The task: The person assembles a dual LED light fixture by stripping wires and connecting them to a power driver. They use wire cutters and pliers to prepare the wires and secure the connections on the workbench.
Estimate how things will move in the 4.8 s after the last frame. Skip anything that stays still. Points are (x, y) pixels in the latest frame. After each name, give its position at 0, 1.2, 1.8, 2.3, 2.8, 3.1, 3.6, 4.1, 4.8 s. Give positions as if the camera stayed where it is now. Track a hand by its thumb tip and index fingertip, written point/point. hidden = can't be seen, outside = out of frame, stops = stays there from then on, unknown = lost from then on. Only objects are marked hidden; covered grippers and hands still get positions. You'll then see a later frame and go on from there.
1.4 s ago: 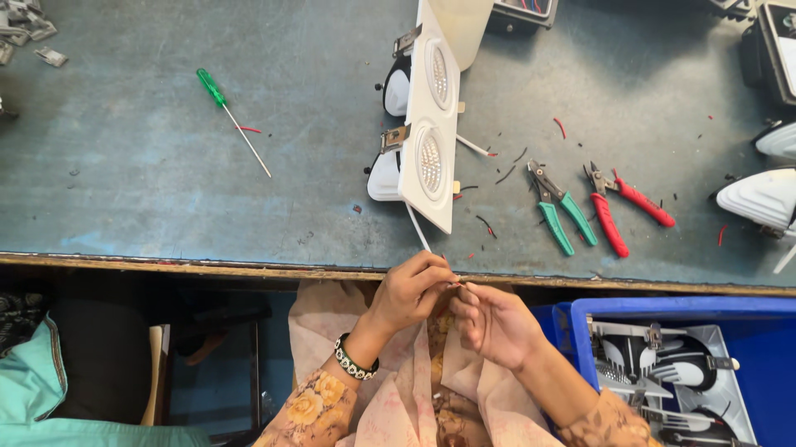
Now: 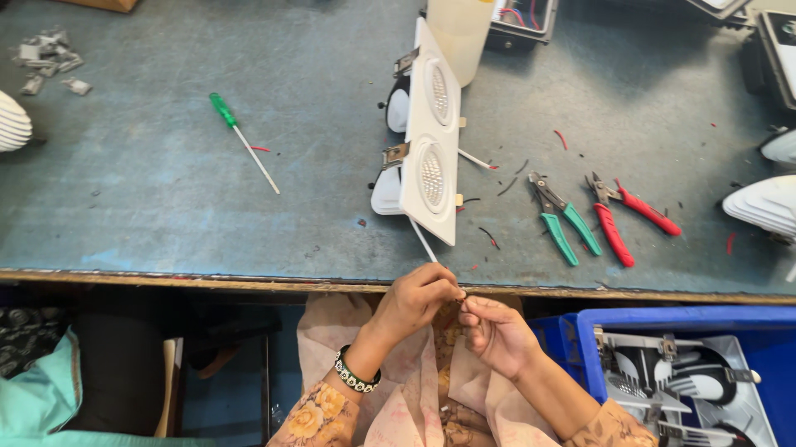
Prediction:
right hand: (474, 299)/(465, 306) (465, 299)/(465, 291) (469, 294)/(468, 304) (476, 316)/(475, 305) (462, 303)/(463, 292) (466, 302)/(466, 294) (469, 300)/(468, 300) (475, 299)/(468, 304) (474, 304)/(475, 295)

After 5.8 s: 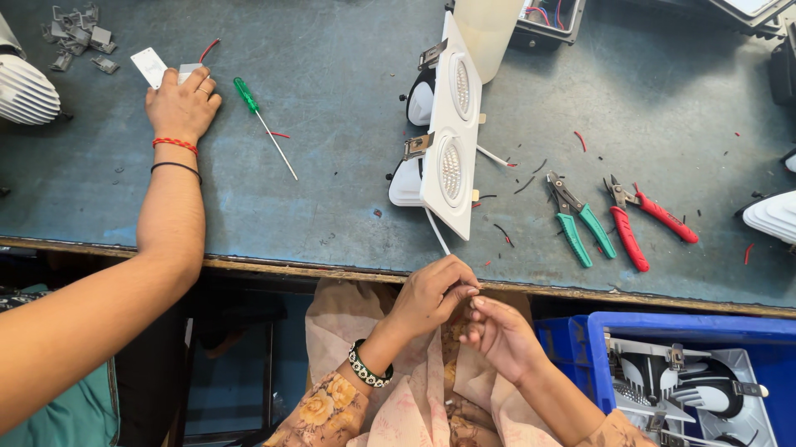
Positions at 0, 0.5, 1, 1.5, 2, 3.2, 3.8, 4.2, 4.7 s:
left hand: (472, 287)/(469, 283) (468, 287)/(467, 285) (465, 294)/(465, 290) (467, 294)/(466, 283) (474, 285)/(480, 280) (480, 290)/(483, 283) (483, 287)/(481, 282) (481, 288)/(486, 284) (483, 292)/(487, 284)
right hand: (482, 300)/(475, 305) (500, 307)/(503, 305) (484, 292)/(480, 283) (482, 290)/(486, 285) (489, 289)/(492, 287) (496, 302)/(501, 285) (496, 289)/(500, 284) (501, 290)/(493, 292) (497, 294)/(490, 292)

